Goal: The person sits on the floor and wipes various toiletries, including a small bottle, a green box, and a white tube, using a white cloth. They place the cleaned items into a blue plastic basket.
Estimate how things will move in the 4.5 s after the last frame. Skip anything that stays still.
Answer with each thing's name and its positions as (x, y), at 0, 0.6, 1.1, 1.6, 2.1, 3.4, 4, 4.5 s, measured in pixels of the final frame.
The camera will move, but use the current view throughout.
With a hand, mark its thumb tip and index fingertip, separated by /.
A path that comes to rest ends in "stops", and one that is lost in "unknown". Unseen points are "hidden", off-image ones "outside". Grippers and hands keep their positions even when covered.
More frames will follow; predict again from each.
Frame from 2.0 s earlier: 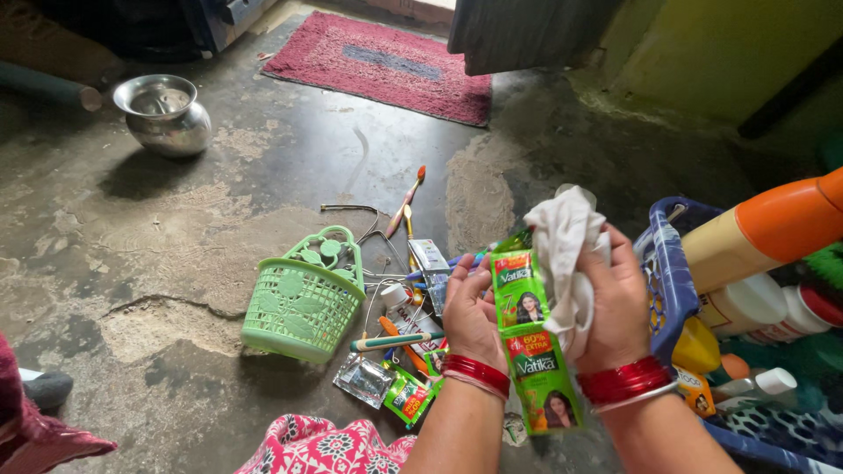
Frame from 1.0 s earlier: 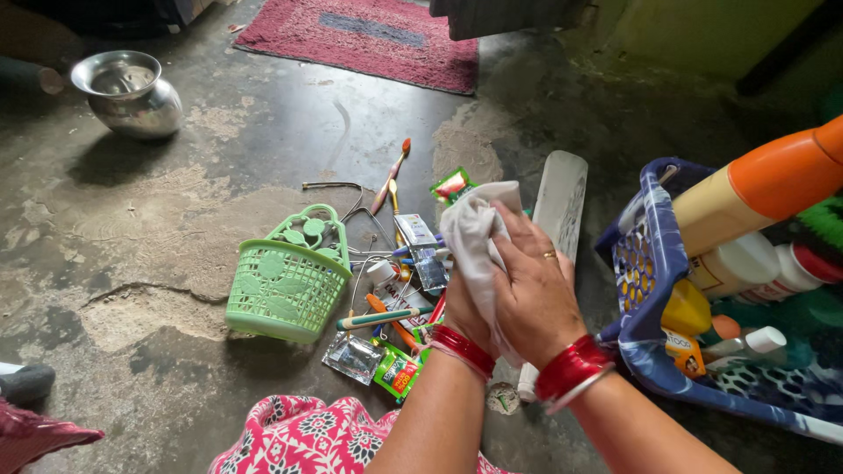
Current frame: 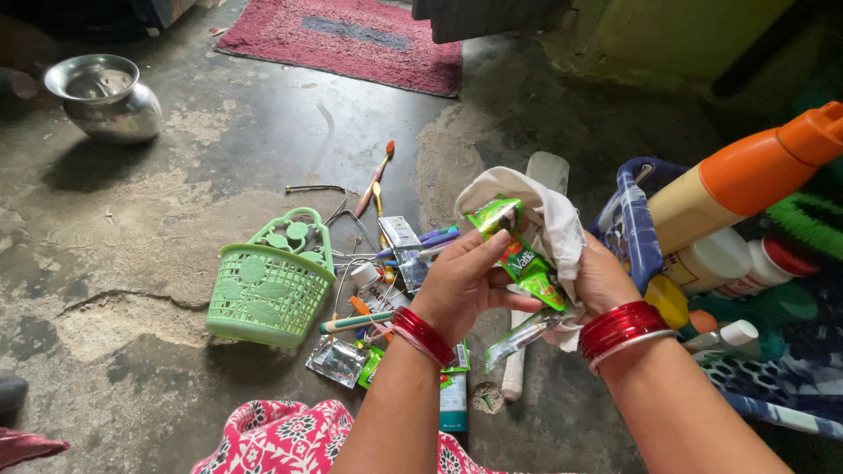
white cloth: (543, 217) (483, 313) (352, 259) (371, 365) (419, 287) (472, 267) (501, 186) (473, 379)
green Vatika sachet strip: (520, 263) (443, 272) (431, 215) (404, 263) (434, 184) hidden (481, 222) (430, 207)
left hand: (499, 229)/(527, 221) (387, 217)/(441, 200) (380, 262)/(415, 232) (370, 219)/(404, 196) (377, 212)/(449, 198) (421, 226)/(512, 206) (490, 228)/(510, 195) (404, 190)/(417, 158)
right hand: (552, 215)/(521, 216) (450, 294)/(467, 257) (373, 315)/(379, 280) (424, 394)/(407, 365) (422, 267)/(429, 224) (452, 243)/(442, 215) (493, 192)/(502, 166) (455, 306)/(425, 276)

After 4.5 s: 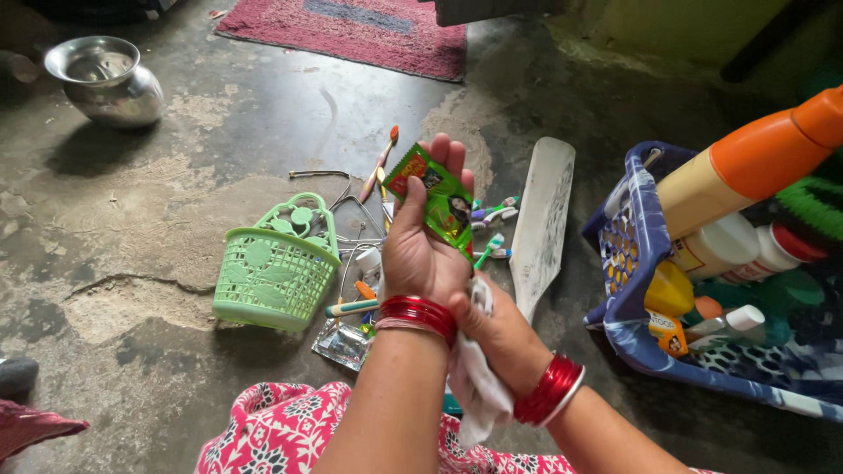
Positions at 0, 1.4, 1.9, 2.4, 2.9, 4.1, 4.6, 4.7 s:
white cloth: (477, 369) (517, 361) stops
green Vatika sachet strip: (436, 195) (492, 249) (501, 283) (506, 271) (564, 283) (706, 313) (705, 306) (703, 305)
left hand: (410, 178)/(424, 146) (477, 226)/(493, 226) (504, 253)/(488, 235) (503, 247)/(505, 238) (567, 284)/(560, 270) (646, 261)/(657, 214) stops
right hand: (462, 294)/(431, 264) (528, 279)/(523, 279) (530, 290)/(524, 266) (529, 293)/(525, 274) (599, 283)/(592, 266) (726, 309)/(746, 307) (736, 316)/(742, 301) (736, 319)/(748, 303)

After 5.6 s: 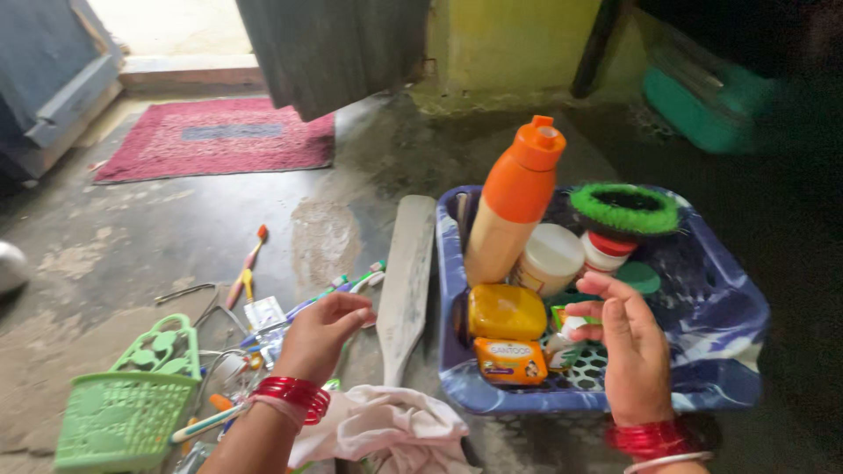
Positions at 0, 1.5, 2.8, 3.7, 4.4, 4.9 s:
white cloth: (389, 428) (375, 406) (371, 412) (350, 428) (301, 401) (309, 365)
white and silver Dove sachet strip: (269, 325) (269, 325) (287, 312) hidden hidden (299, 402)
left hand: (366, 312)/(364, 299) (299, 372)/(293, 375) (269, 321)/(262, 325) (333, 380)/(341, 367) (278, 359)/(327, 336) (257, 357)/(313, 336)
right hand: (617, 298)/(587, 283) (395, 436)/(384, 400) (389, 401)/(377, 384) (373, 410)/(360, 370) (307, 402)/(310, 378) (316, 371)/(324, 314)

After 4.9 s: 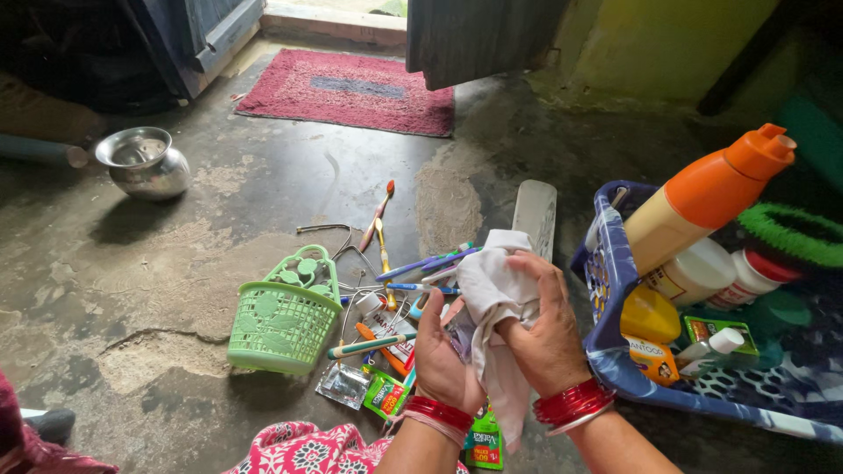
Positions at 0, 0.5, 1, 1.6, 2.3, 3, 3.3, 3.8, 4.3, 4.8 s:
white cloth: (498, 303) (465, 320) (414, 308) (402, 344) (452, 299) (407, 374) (473, 328) (477, 324) (479, 335) (509, 340)
white and silver Dove sachet strip: (458, 337) (462, 300) (465, 258) (426, 277) (453, 368) (434, 279) hidden hidden hidden hidden
left hand: (433, 288)/(482, 281) (442, 294)/(467, 274) (414, 299)/(452, 293) (381, 299)/(423, 264) (409, 304)/(462, 278) (365, 298)/(414, 268) (428, 307)/(474, 283) (413, 294)/(466, 275) (430, 297)/(479, 284) (450, 315)/(506, 307)
right hand: (491, 311)/(512, 261) (472, 317)/(466, 294) (415, 332)/(413, 294) (414, 341)/(404, 311) (449, 299)/(452, 260) (422, 363)/(424, 310) (469, 309)/(470, 277) (463, 315)/(476, 272) (469, 310)/(467, 281) (487, 348)/(486, 317)

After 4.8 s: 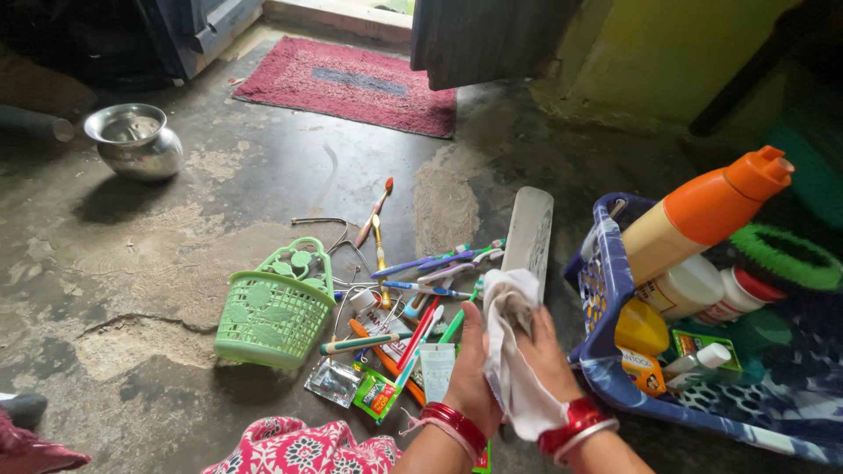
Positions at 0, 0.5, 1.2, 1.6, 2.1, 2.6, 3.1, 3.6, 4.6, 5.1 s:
white cloth: (516, 342) (517, 349) (451, 366) (477, 342) (472, 330) (594, 329) (539, 336) (436, 357) (472, 304) (409, 362)
white and silver Dove sachet strip: hidden hidden hidden hidden (436, 416) (530, 364) (491, 273) (452, 287) (486, 376) (465, 286)
left hand: (463, 315)/(517, 309) (459, 313)/(515, 305) (441, 300)/(465, 280) (476, 290)/(500, 286) (464, 289)/(496, 274) (538, 331)/(543, 289) (510, 306)/(519, 279) (416, 296)/(431, 284) (423, 305)/(469, 287) (391, 296)/(448, 270)
right hand: (494, 349)/(494, 319) (505, 338)/(518, 309) (472, 352)/(470, 316) (497, 321)/(496, 305) (485, 327)/(484, 293) (561, 287)/(535, 282) (521, 311)/(507, 297) (462, 371)/(447, 334) (488, 304)/(490, 274) (428, 399)/(403, 378)

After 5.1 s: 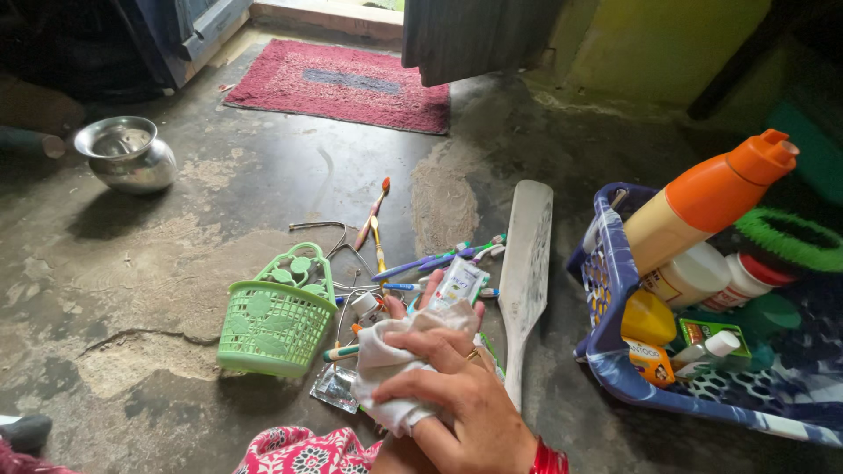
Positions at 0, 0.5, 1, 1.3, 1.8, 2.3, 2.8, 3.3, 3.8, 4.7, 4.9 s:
white cloth: (402, 369) (385, 398) (393, 357) (386, 341) (462, 264) (450, 268) (450, 279) (422, 295) (377, 367) (443, 294) (374, 385)
white and silver Dove sachet strip: (457, 287) (460, 306) (436, 286) (453, 270) (429, 347) (426, 355) (425, 365) (423, 370) (472, 281) (427, 366) (461, 287)
left hand: (382, 300)/(440, 271) (381, 301)/(446, 275) (357, 288)/(424, 261) (374, 281)/(435, 255) (392, 277)/(470, 253) (390, 283)/(459, 259) (396, 289)/(460, 263) (396, 286)/(468, 262) (387, 282)/(457, 254) (390, 283)/(459, 262) (382, 283)/(452, 260)
right hand: (423, 406)/(396, 385) (417, 448)/(378, 430) (408, 419)/(396, 372) (397, 385)/(377, 334) (459, 278)/(455, 253) (452, 288)/(452, 262) (452, 308)/(451, 278) (439, 324)/(430, 292) (398, 405)/(379, 370) (449, 327)/(436, 294) (389, 430)/(372, 396)

